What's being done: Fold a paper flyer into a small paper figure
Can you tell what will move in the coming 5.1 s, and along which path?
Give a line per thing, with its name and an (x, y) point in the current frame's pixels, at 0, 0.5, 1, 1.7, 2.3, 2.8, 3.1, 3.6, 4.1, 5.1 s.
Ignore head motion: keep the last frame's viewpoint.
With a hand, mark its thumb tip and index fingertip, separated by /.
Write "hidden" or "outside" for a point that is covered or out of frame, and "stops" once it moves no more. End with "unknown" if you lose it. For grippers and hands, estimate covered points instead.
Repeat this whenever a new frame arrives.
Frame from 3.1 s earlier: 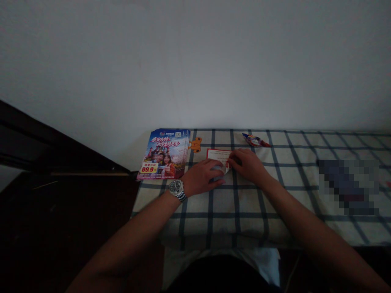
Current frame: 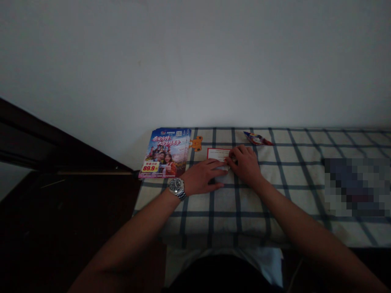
right hand: (228, 159)/(231, 157) (229, 160)/(228, 157) (228, 162)/(226, 159) (229, 162)/(226, 159) (229, 163)/(226, 159) (230, 162)/(227, 158) (232, 163)/(232, 159) (232, 169)/(232, 168) (232, 168)/(233, 168) (243, 155)/(245, 157)

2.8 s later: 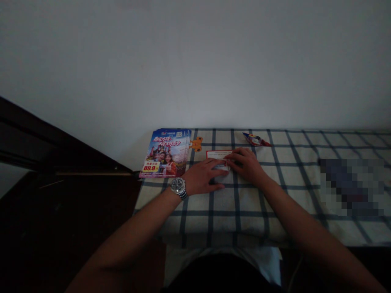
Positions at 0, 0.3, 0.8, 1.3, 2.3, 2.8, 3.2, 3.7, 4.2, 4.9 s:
right hand: (229, 162)/(226, 158) (231, 163)/(232, 159) (231, 170)/(231, 168) (232, 168)/(232, 169) (242, 155)/(244, 158) (234, 163)/(236, 162) (235, 162)/(236, 162) (241, 156)/(243, 158) (234, 161)/(233, 160) (230, 165)/(227, 164)

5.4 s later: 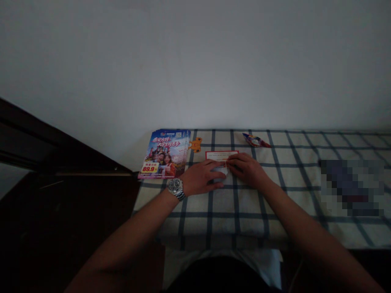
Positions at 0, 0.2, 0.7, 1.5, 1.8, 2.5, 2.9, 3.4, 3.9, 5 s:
left hand: (223, 186)/(226, 179) (223, 186)/(226, 179) (221, 184)/(227, 175) (216, 174)/(220, 173) (217, 171)/(220, 163) (218, 168)/(217, 161) (218, 166)/(217, 161) (217, 166)/(218, 161) (221, 175)/(225, 167) (223, 176)/(226, 165)
right hand: (230, 167)/(225, 164) (230, 167)/(224, 165) (229, 168)/(224, 166) (228, 171)/(223, 167) (226, 174)/(220, 170) (228, 176)/(222, 174) (227, 177)/(220, 172) (226, 177)/(219, 171) (231, 173)/(224, 167) (230, 169)/(223, 161)

